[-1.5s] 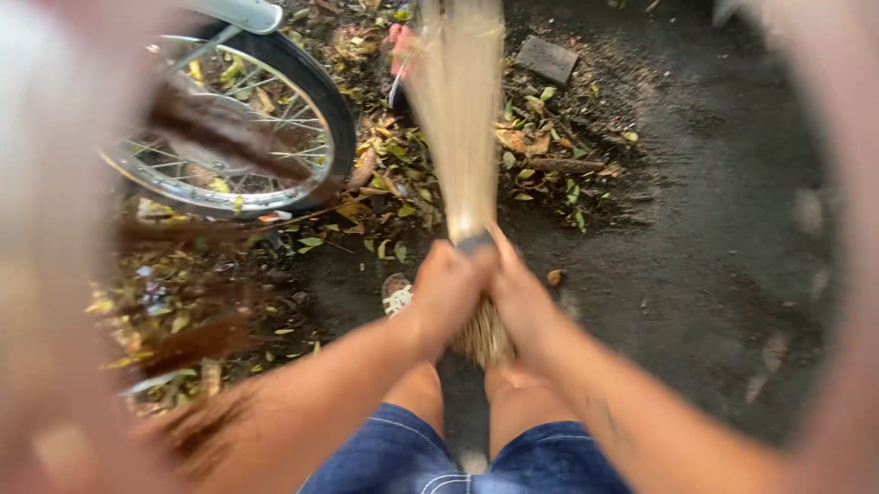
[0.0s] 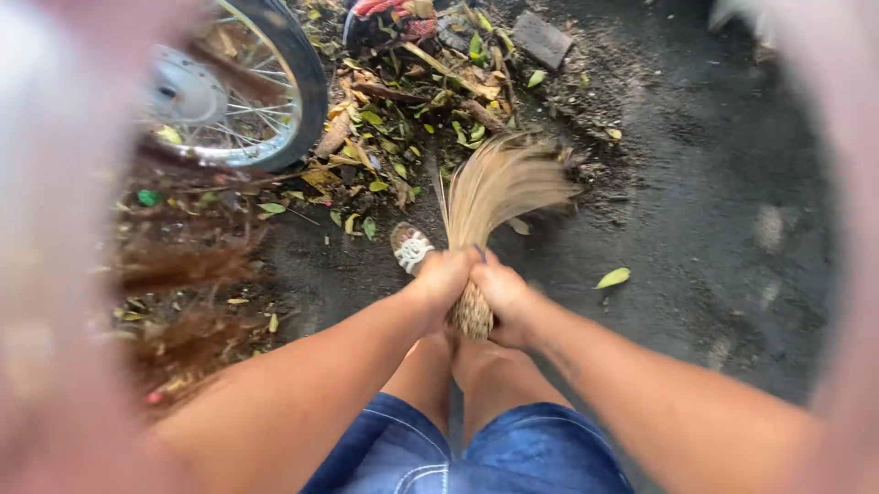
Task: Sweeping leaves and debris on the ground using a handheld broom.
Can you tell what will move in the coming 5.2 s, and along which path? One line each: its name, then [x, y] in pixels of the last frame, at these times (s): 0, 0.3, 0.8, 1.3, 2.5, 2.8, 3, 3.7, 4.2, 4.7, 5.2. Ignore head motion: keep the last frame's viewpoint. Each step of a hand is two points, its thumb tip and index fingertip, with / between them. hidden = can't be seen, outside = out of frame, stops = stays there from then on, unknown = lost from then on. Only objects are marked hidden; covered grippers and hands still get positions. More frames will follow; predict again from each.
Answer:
straw hand broom: [477, 231] [393, 122] outside [412, 76] [330, 67] [502, 119] [636, 252] [718, 104] outside outside outside
pile of leaves and twigs: [405, 123] [361, 122] [406, 35] [374, 66] [338, 73] [368, 82] [368, 82] [368, 82] [368, 15] outside outside
crumpled red scrap: [398, 14] outside outside hidden outside outside outside outside outside outside outside
gray brick piece: [543, 40] [543, 40] [543, 40] [543, 40] [543, 40] [543, 40] [543, 40] [543, 40] [542, 5] outside outside
left hand: [477, 259]/[494, 266] [408, 155]/[418, 174] [317, 37]/[303, 59] [389, 99]/[406, 124] [351, 129]/[365, 157] [503, 189]/[485, 178] [624, 269]/[605, 288] [729, 165]/[687, 168] [507, 18]/[525, 33] outside outside
right hand: [463, 270]/[456, 253] [396, 160]/[384, 162] [283, 53]/outside [374, 117]/[388, 98] [330, 131]/[322, 122] [469, 203]/[500, 164] [601, 255]/[577, 256] [690, 170]/[686, 129] [493, 29]/[476, 31] outside outside

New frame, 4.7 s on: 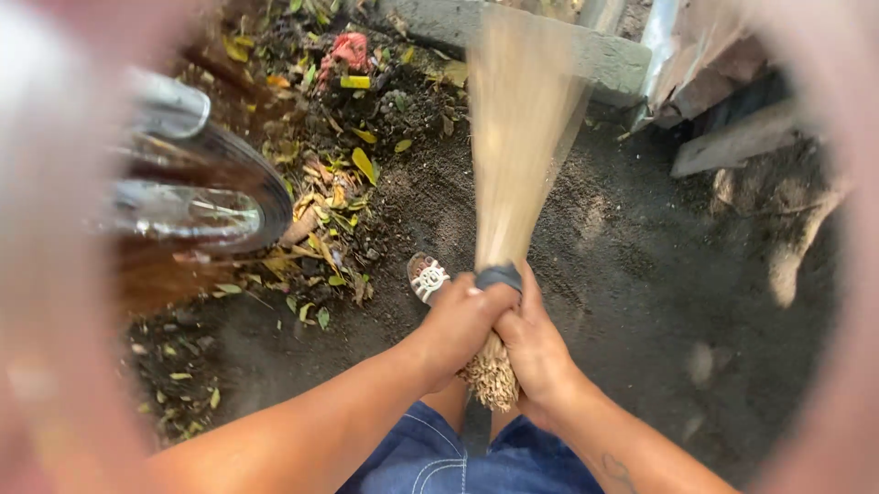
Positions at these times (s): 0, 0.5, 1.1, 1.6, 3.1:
straw hand broom: [505, 220] [401, 141] [462, 131] [345, 13] outside
pile of leaves and twigs: [327, 172] [324, 162] [329, 122] [244, 32] [282, 21]
gray brick piece: [491, 122] [474, 55] [474, 55] hidden hidden
left hand: [502, 284]/[497, 275] [445, 203]/[428, 210] [467, 141]/[482, 157] [401, 68]/[379, 101] outside
right hand: [478, 300]/[500, 246] [433, 215]/[423, 168] [464, 150]/[449, 162] [388, 68]/[379, 50] outside

